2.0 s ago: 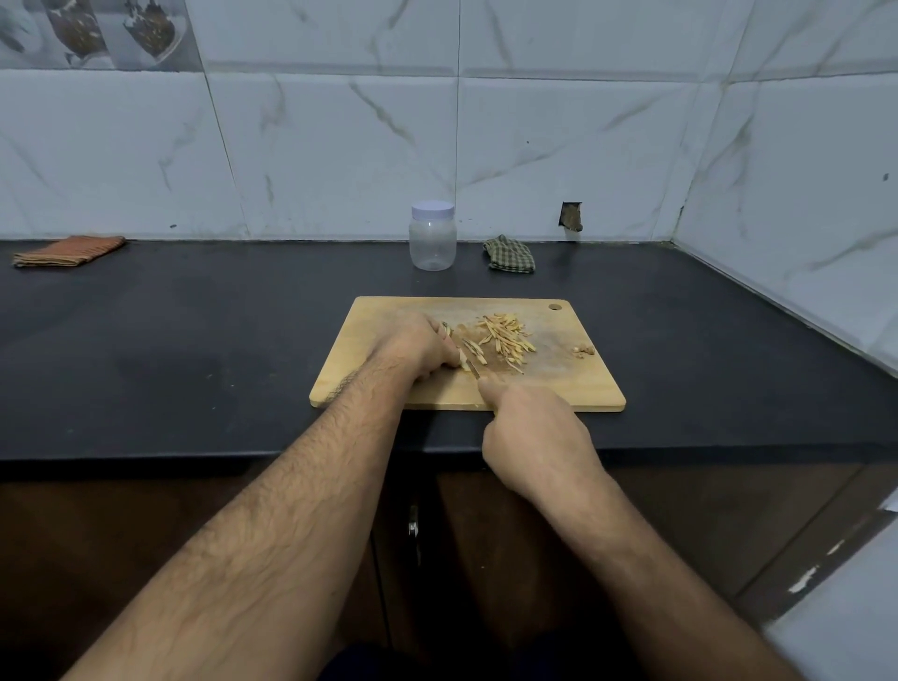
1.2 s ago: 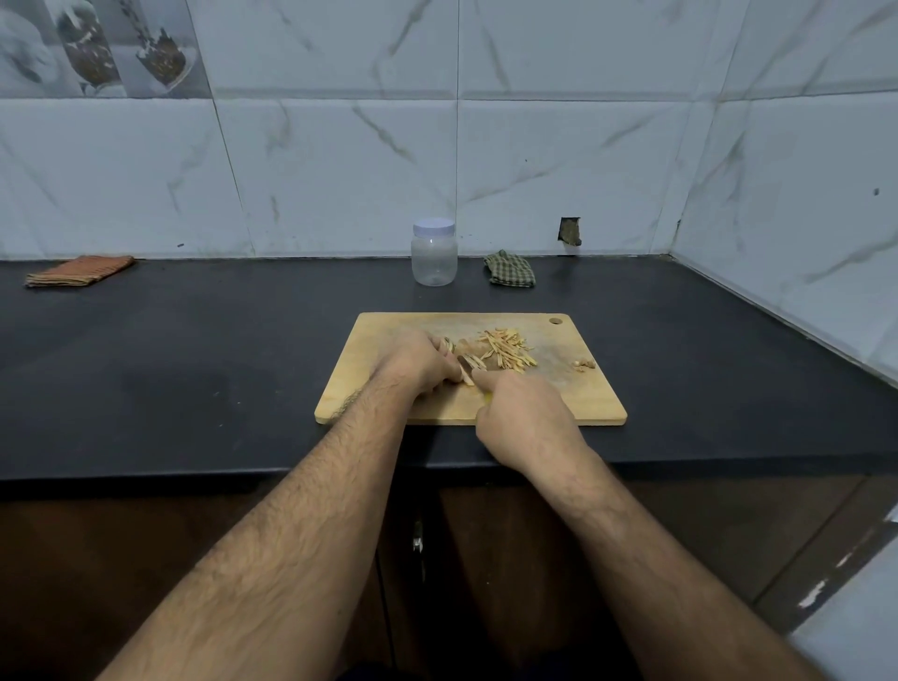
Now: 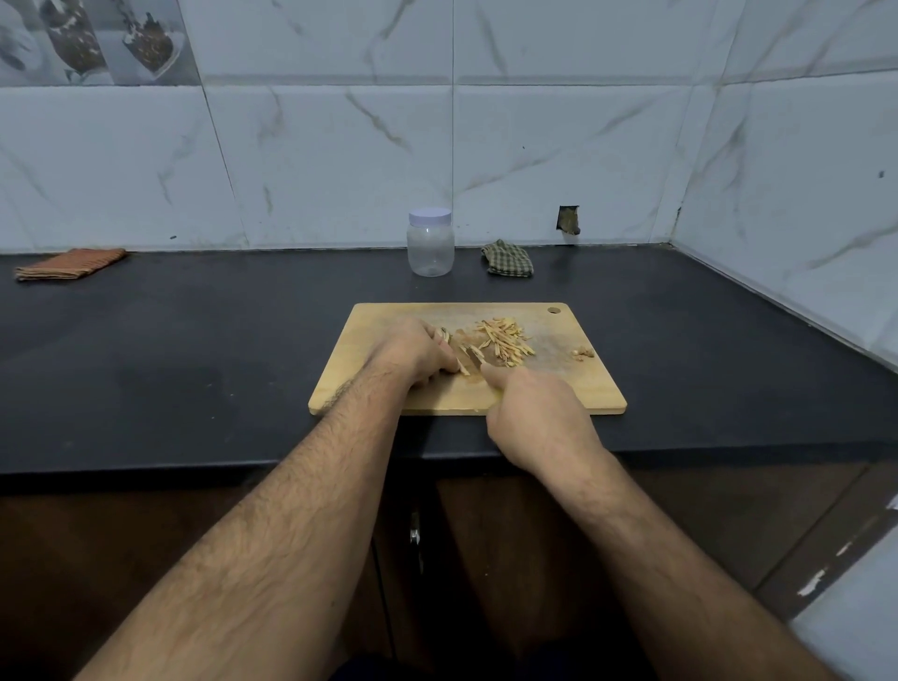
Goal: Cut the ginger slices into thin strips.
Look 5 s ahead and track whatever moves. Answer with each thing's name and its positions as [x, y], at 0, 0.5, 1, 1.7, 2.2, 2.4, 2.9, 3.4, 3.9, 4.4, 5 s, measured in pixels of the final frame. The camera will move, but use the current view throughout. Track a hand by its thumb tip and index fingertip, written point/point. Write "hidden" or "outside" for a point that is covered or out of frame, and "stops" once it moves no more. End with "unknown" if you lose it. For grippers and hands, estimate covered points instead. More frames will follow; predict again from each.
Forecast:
small knife with yellow handle: [478, 365] [465, 366] [481, 386] [487, 373] [489, 346] [476, 352] [478, 350] [485, 349] [504, 364] [483, 358] [473, 359]
ginger slice: hidden hidden hidden [428, 344] [429, 335] [427, 336] [429, 338] [420, 348] [469, 371] stops
left hand: [459, 369]/[451, 358] [457, 369]/[450, 361] [458, 364]/[451, 356] [419, 343]/[424, 344] [432, 345]/[428, 316] [431, 349]/[422, 318] [433, 343]/[434, 336] [428, 330]/[423, 332] [462, 349]/[457, 359] [475, 371]/[472, 359] [473, 369]/[469, 358]
right hand: [509, 404]/[479, 354] [490, 402]/[465, 357] [517, 426]/[483, 374] [517, 402]/[487, 358] [514, 364]/[487, 320] [493, 369]/[468, 322] [489, 365]/[475, 337] [492, 366]/[481, 336] [526, 382]/[494, 331] [510, 385]/[482, 339] [505, 403]/[475, 344]

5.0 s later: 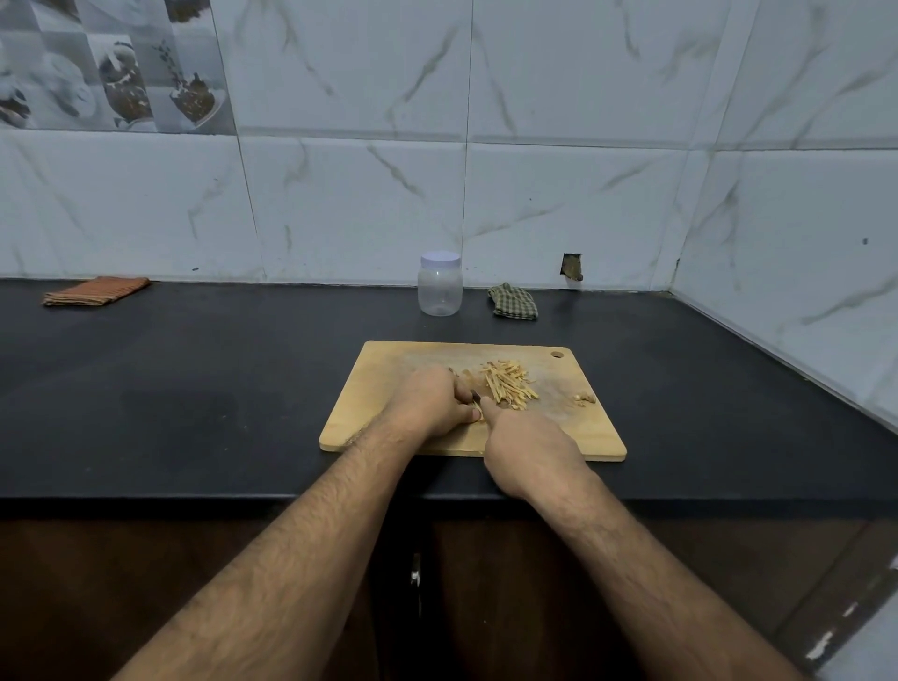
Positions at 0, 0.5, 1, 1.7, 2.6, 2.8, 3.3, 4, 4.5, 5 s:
small knife with yellow handle: [478, 402] [495, 425] [481, 405] [477, 402] [490, 404] [482, 400] [485, 406] [483, 405] [475, 403] [491, 423]
right hand: [509, 447]/[481, 387] [532, 494]/[497, 410] [509, 452]/[487, 389] [501, 440]/[481, 386] [513, 448]/[491, 389] [507, 437]/[485, 383] [511, 438]/[489, 388] [510, 441]/[489, 388] [505, 446]/[477, 389] [527, 480]/[496, 407]

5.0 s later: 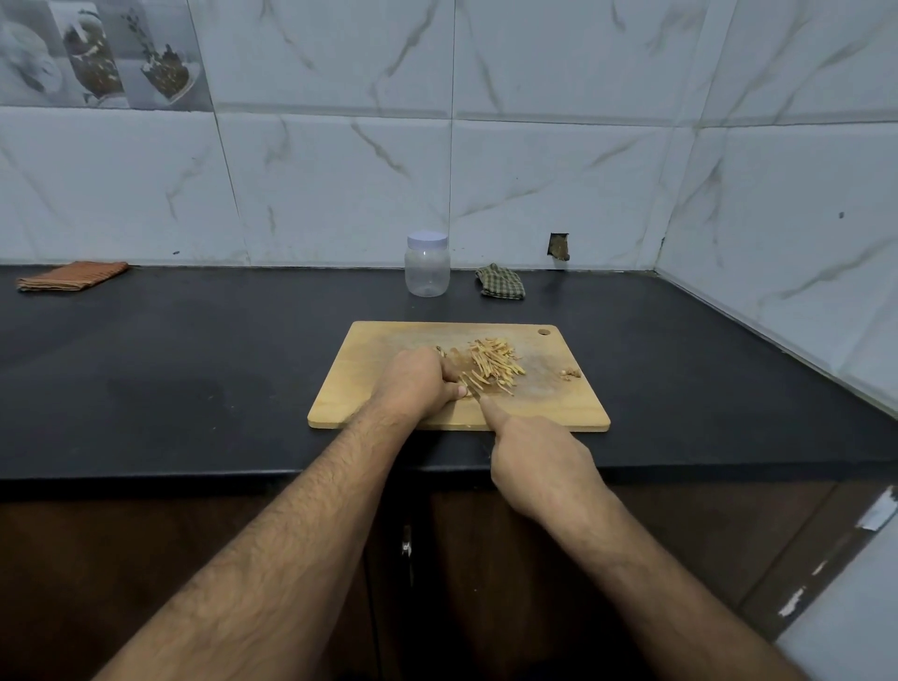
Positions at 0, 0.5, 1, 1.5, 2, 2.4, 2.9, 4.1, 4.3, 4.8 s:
small knife with yellow handle: [478, 397] [466, 379] [462, 380] [480, 382] [464, 382] [463, 383] [482, 384] [466, 389] [474, 398] [476, 384]
right hand: [514, 451]/[483, 382] [495, 418]/[471, 364] [496, 428]/[461, 372] [506, 426]/[481, 371] [488, 418]/[468, 368] [498, 438]/[464, 372] [507, 429]/[485, 368] [496, 437]/[469, 377] [502, 450]/[475, 387] [504, 424]/[480, 371]

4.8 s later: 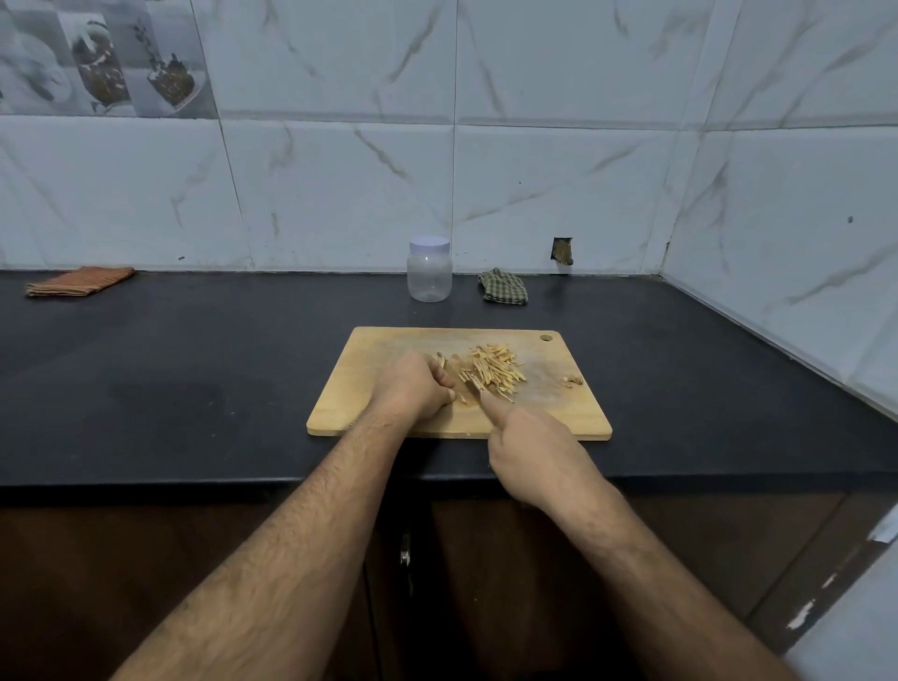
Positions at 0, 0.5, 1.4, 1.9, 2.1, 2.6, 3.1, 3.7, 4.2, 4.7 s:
small knife with yellow handle: [476, 392] [488, 382] [471, 370] [479, 367] [480, 366] [489, 387] [484, 406] [490, 403] [592, 381] [625, 388]
left hand: [451, 390]/[454, 389] [422, 359]/[425, 362] [399, 346]/[408, 335] [389, 361]/[405, 357] [396, 361]/[406, 365] [440, 383]/[453, 384] [444, 385]/[450, 383] [455, 363]/[456, 376] [488, 368]/[491, 374] [556, 368]/[559, 375]
right hand: [503, 432]/[480, 379] [522, 406]/[487, 363] [484, 378]/[471, 359] [482, 378]/[479, 348] [483, 377]/[478, 350] [495, 404]/[477, 369] [494, 421]/[474, 389] [499, 419]/[485, 385] [603, 397]/[583, 372] [631, 402]/[618, 378]

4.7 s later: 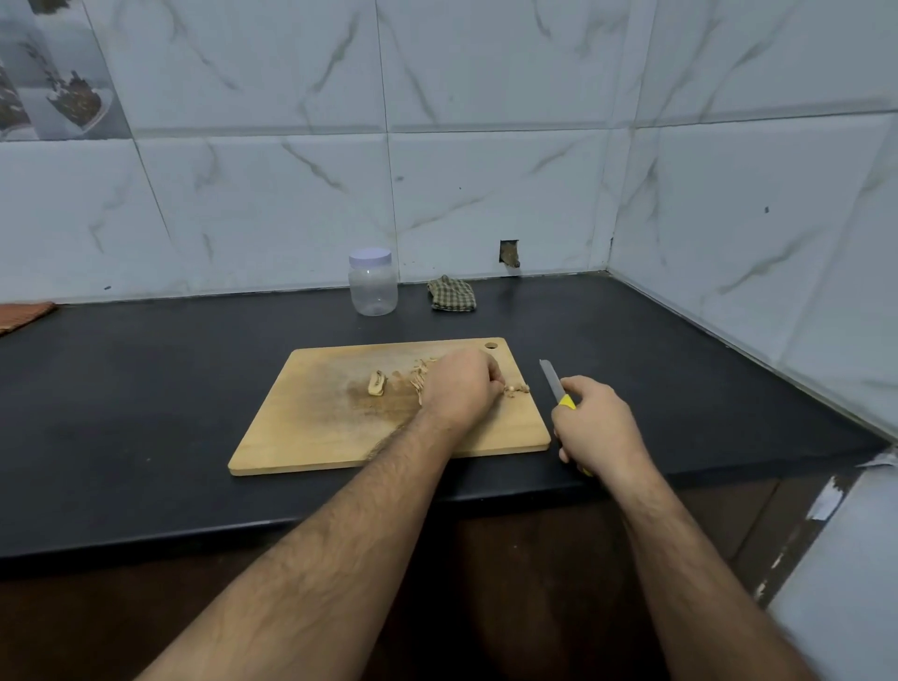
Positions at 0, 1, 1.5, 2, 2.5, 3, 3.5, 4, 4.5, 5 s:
small knife with yellow handle: [561, 395] [405, 386] [408, 389] [408, 388] [411, 389] [412, 408] [409, 416] [415, 407] [412, 415] [420, 432]
small stack of ginger slices: [376, 383] [376, 383] [378, 380] [373, 372] [394, 402] [401, 413] stops
left hand: [496, 378]/[500, 384] [368, 376]/[360, 358] [383, 389]/[383, 364] [383, 389]/[376, 359] [388, 399]/[387, 384] [405, 423]/[395, 401] stops
right hand: [567, 408]/[555, 384] [413, 402]/[401, 376] [413, 402]/[405, 373] [411, 401]/[409, 366] [414, 406]/[408, 372] [427, 423]/[408, 384] [422, 427]/[401, 393] [429, 420]/[409, 387] [428, 429]/[404, 393] [448, 472]/[418, 431]

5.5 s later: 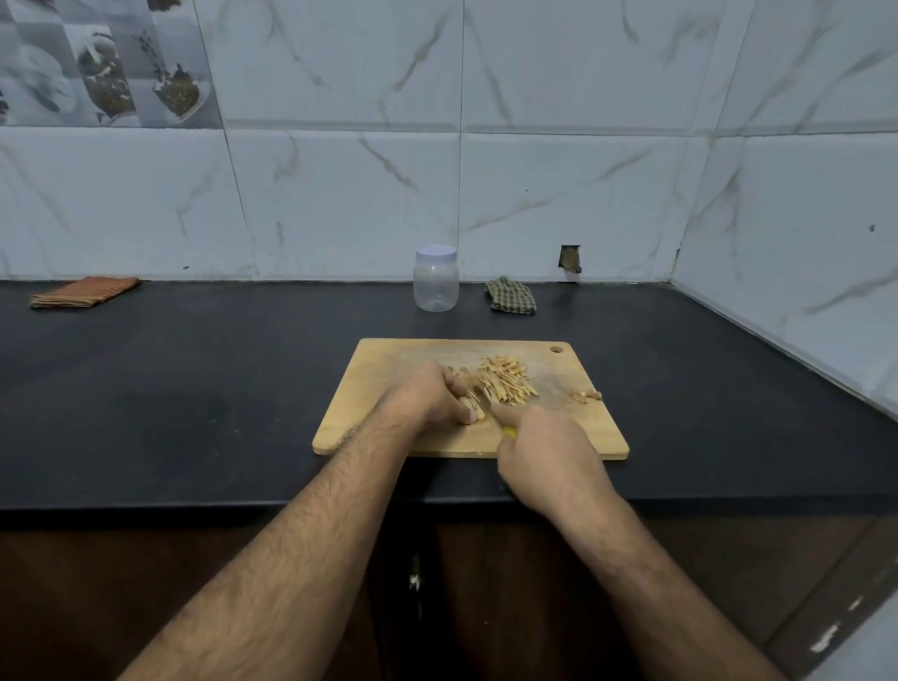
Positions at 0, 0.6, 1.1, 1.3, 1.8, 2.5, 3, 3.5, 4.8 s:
small knife with yellow handle: [494, 417] [481, 409] [494, 419] [485, 409] [476, 404] [494, 427] [479, 402] [471, 402] [472, 406]
left hand: [480, 420]/[466, 393] [478, 420]/[467, 396] [479, 422]/[469, 397] [479, 418]/[470, 396] [477, 418]/[464, 391] [477, 416]/[468, 391] [478, 415]/[468, 396] [472, 416]/[468, 402] [455, 402]/[462, 400]
right hand: [512, 433]/[490, 391] [504, 438]/[475, 396] [525, 449]/[495, 408] [506, 434]/[484, 392] [500, 427]/[472, 394] [527, 467]/[496, 413] [508, 431]/[478, 383] [499, 433]/[465, 400] [500, 434]/[466, 391]

